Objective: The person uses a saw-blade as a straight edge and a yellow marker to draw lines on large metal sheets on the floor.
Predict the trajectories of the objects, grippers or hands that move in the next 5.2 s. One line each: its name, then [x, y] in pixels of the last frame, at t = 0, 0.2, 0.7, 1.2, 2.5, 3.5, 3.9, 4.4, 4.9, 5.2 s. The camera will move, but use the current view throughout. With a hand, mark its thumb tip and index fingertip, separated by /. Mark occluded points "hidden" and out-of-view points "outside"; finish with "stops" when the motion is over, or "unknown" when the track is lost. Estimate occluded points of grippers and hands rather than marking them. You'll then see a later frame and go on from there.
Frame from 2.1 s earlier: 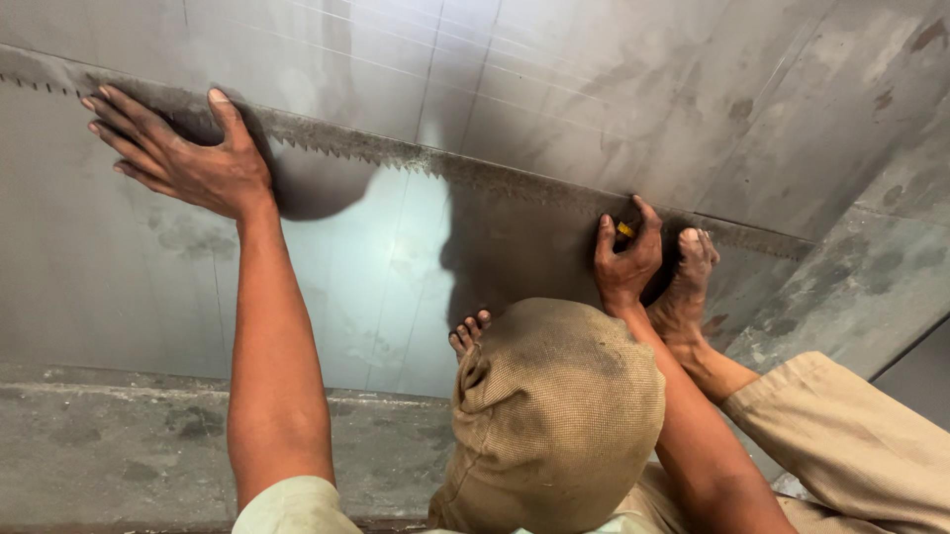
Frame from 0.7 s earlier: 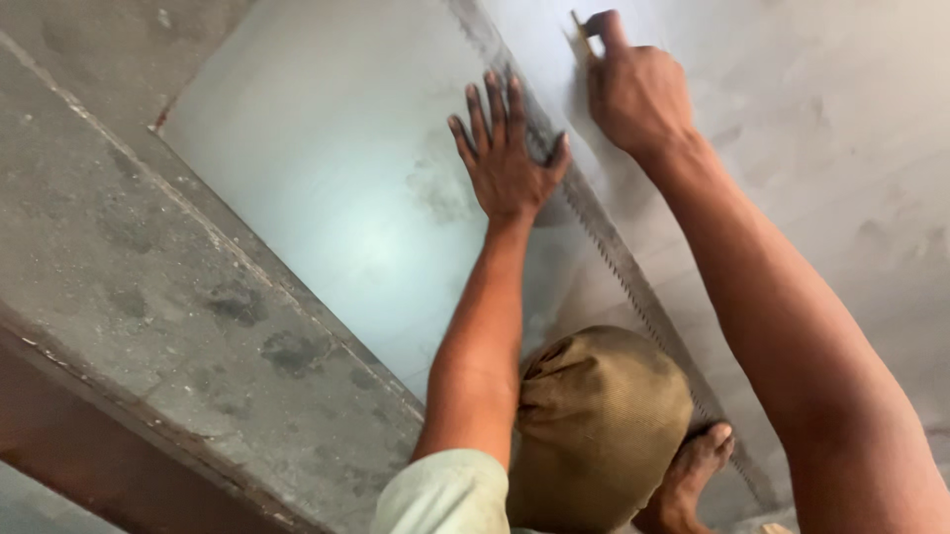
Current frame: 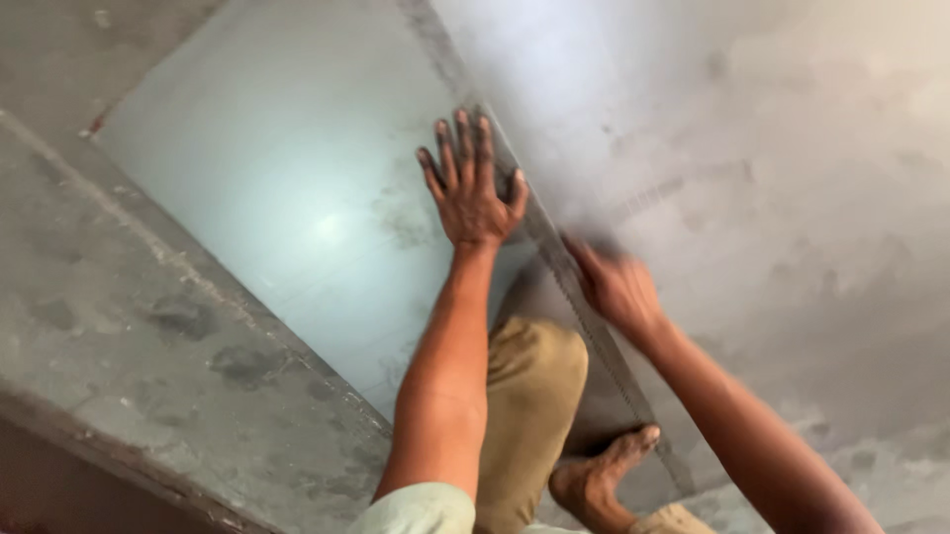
long toothed saw blade: [531, 215] [548, 233] [547, 253] [544, 261] [540, 254] [529, 238] [541, 252] stops
yellow marker: [610, 294] [621, 332] [644, 411] [620, 418] [621, 414] hidden hidden hidden [654, 432] [652, 419]
left hand: [520, 170]/[487, 121] [525, 170]/[492, 122] [515, 165]/[472, 123] [507, 170]/[468, 133] [500, 166]/[465, 125] [508, 179]/[474, 133] [508, 173]/[476, 134] [504, 170]/[475, 131] [493, 161]/[466, 123] [499, 164]/[466, 124]
right hand: [591, 273]/[572, 238] [676, 446]/[660, 410] [636, 404]/[671, 403] [614, 402]/[640, 409] [614, 398]/[641, 406] [463, 38]/[432, 7] [651, 424]/[636, 385] [613, 289]/[598, 266] [659, 463]/[658, 423] [651, 438]/[663, 429]

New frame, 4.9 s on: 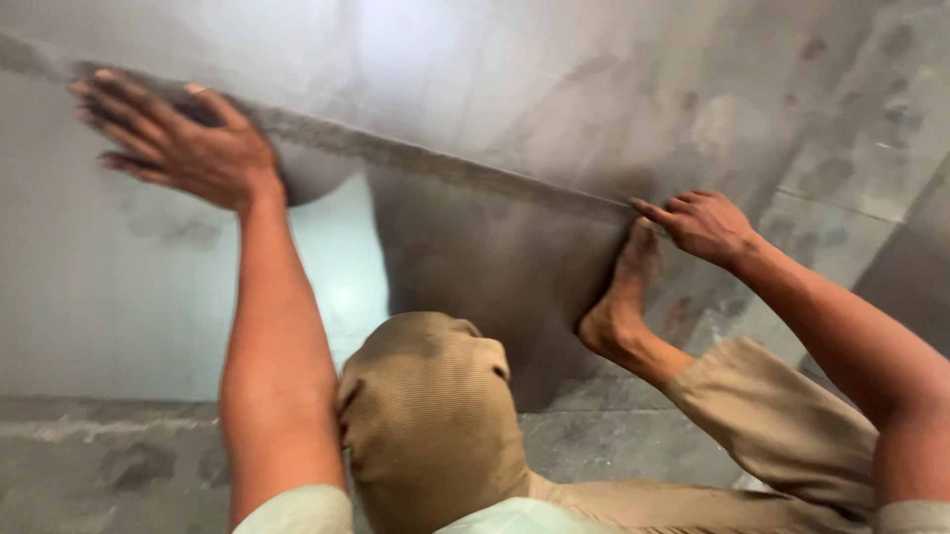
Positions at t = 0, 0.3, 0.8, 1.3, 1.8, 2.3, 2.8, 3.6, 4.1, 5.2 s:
long toothed saw blade: [341, 139] [347, 132] [288, 290] [303, 296] [326, 376] [325, 392] [337, 392] [324, 402] [330, 398] [329, 393]
yellow marker: [632, 205] [621, 195] [573, 274] [532, 342] hidden hidden hidden hidden [516, 421] [505, 419]
left hand: [190, 93]/[106, 77] [203, 91]/[98, 77] [176, 265]/[73, 289] [163, 275]/[66, 290] [215, 355]/[136, 371] [229, 382]/[148, 407] [230, 374]/[149, 405] [224, 369]/[142, 401] [190, 364]/[117, 390] [214, 365]/[135, 384]
right hand: [661, 228]/[628, 193] [635, 213]/[640, 195] [534, 285]/[548, 251] [528, 340]/[535, 319] [521, 398]/[537, 375] [524, 417]/[537, 391] [530, 419]/[536, 397] [540, 419]/[558, 403] [497, 413]/[525, 400] [494, 409]/[512, 400]

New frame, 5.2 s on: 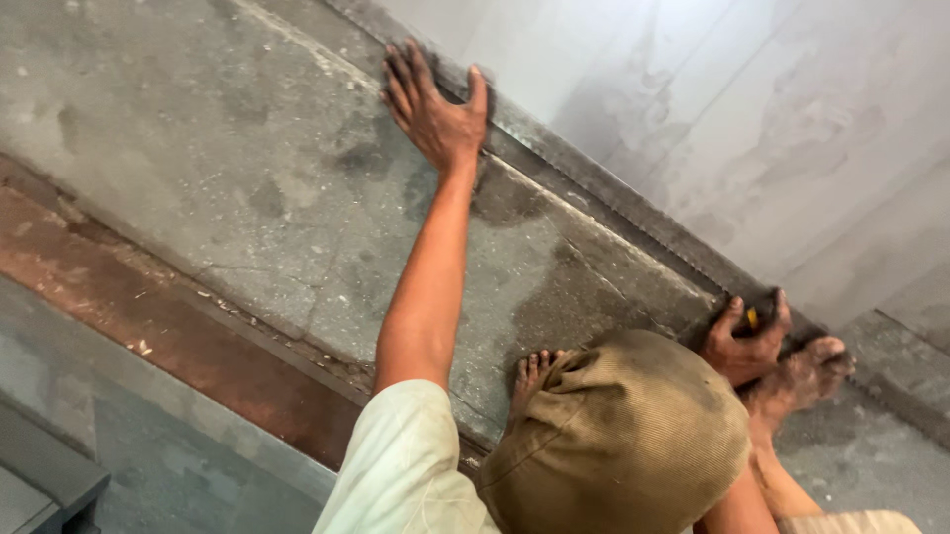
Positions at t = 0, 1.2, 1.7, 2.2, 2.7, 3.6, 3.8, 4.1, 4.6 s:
long toothed saw blade: [564, 160] [541, 161] [544, 164] [561, 156] [568, 141] [580, 143] [580, 152] [555, 160] [524, 147]
yellow marker: [751, 317] [758, 313] [755, 312] [656, 167] outside hidden hidden hidden [604, 137]
left hand: [474, 69]/[407, 40] [451, 73]/[398, 41] [453, 68]/[397, 42] [466, 66]/[397, 39] [457, 65]/[392, 36] [439, 61]/[389, 34] [446, 53]/[393, 26] [451, 63]/[403, 34] [439, 66]/[396, 39]
right hand: [738, 299]/[779, 293] [745, 296]/[789, 290] [743, 295]/[785, 288] [742, 287]/[780, 281] outside outside outside [857, 343]/[793, 296] [636, 144]/[616, 132]

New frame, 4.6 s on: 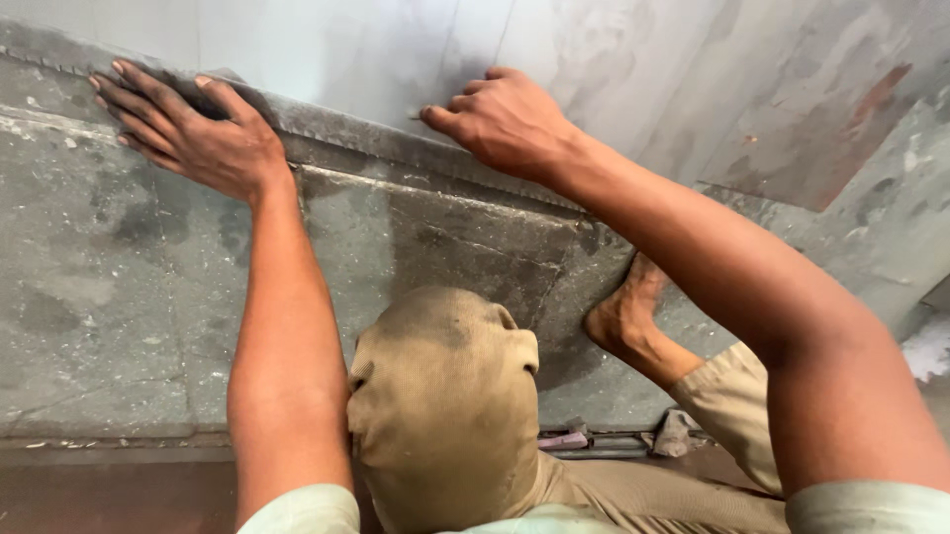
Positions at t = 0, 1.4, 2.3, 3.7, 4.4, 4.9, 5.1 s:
long toothed saw blade: [349, 133] [344, 136] [389, 150] outside outside outside hidden
yellow marker: [419, 116] hidden hidden hidden [850, 165] [544, 59] outside
left hand: [195, 84]/[116, 68] [199, 82]/[119, 68] [318, 145]/[265, 113] unknown
right hand: [452, 114]/[428, 105] [503, 161]/[487, 150] [649, 221]/[666, 198] [728, 135]/[803, 106] [825, 152]/[848, 149] [548, 3]/[575, 73] unknown

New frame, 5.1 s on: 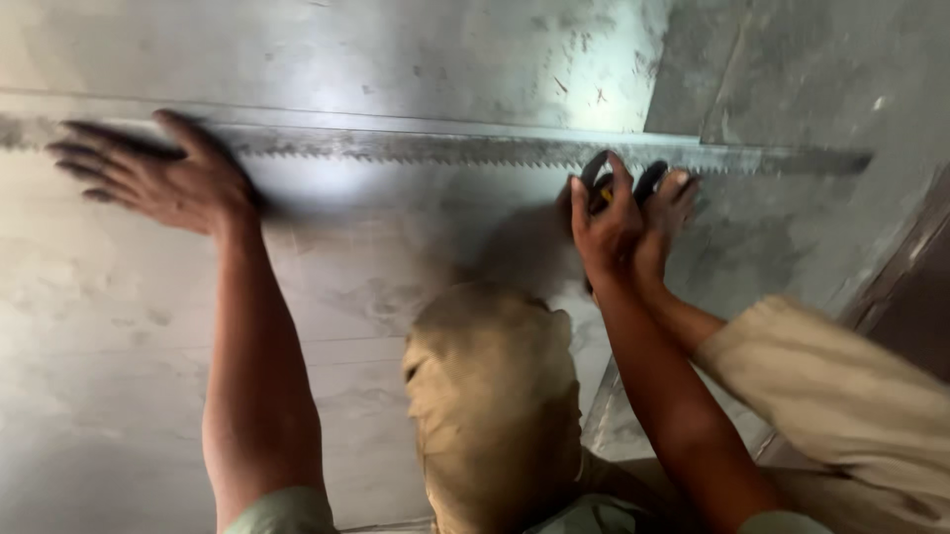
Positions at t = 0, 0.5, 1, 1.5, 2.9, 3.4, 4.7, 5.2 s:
long toothed saw blade: [356, 145] [320, 196] [257, 211] [168, 226] [328, 197] [332, 197] [161, 223] [283, 184]
yellow marker: [606, 193] [570, 231] [560, 237] [550, 242] [576, 234] [574, 231] hidden hidden
left hand: [168, 108]/[76, 123] [116, 169]/[14, 185] [118, 178]/[12, 200] [89, 185]/outside [131, 169]/[48, 185] [129, 169]/[53, 191] [67, 203]/outside [105, 178]/[34, 187]
right hand: [583, 180]/[619, 154] [548, 221]/[586, 196] [536, 231]/[577, 206] [529, 239]/[558, 206] [549, 220]/[590, 196] [545, 217]/[588, 191] [45, 182]/outside [756, 210]/[701, 187]

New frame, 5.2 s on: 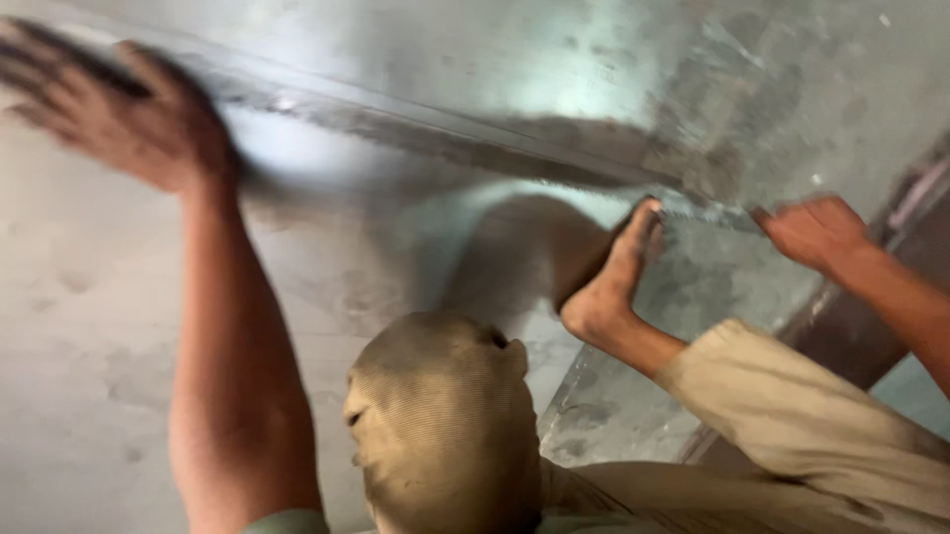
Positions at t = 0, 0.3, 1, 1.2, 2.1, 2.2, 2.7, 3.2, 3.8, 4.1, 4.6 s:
long toothed saw blade: [319, 113] [322, 119] [330, 254] [342, 318] outside [692, 25] [702, 183] [734, 212] [715, 170] [724, 176] [724, 172]
yellow marker: hidden hidden [597, 184] hidden hidden hidden hidden [652, 91] hidden hidden hidden
left hand: [125, 50]/[24, 38] [147, 46]/[48, 51] [262, 269]/[206, 234] [320, 339]/[274, 318] [770, 138]/[748, 165] [772, 164]/[771, 184] [752, 237]/[809, 257] [742, 233]/[807, 260] [763, 235]/[823, 257] [768, 235]/[817, 256] [771, 239]/[809, 258]
right hand: [770, 218]/[723, 192] [617, 174]/[567, 155] [598, 216]/[587, 177] [567, 267]/[556, 224] outside outside [656, 118]/[627, 120] [654, 113]/[625, 115] [618, 52]/[595, 59] [625, 51]/[596, 61] [637, 67]/[610, 74]

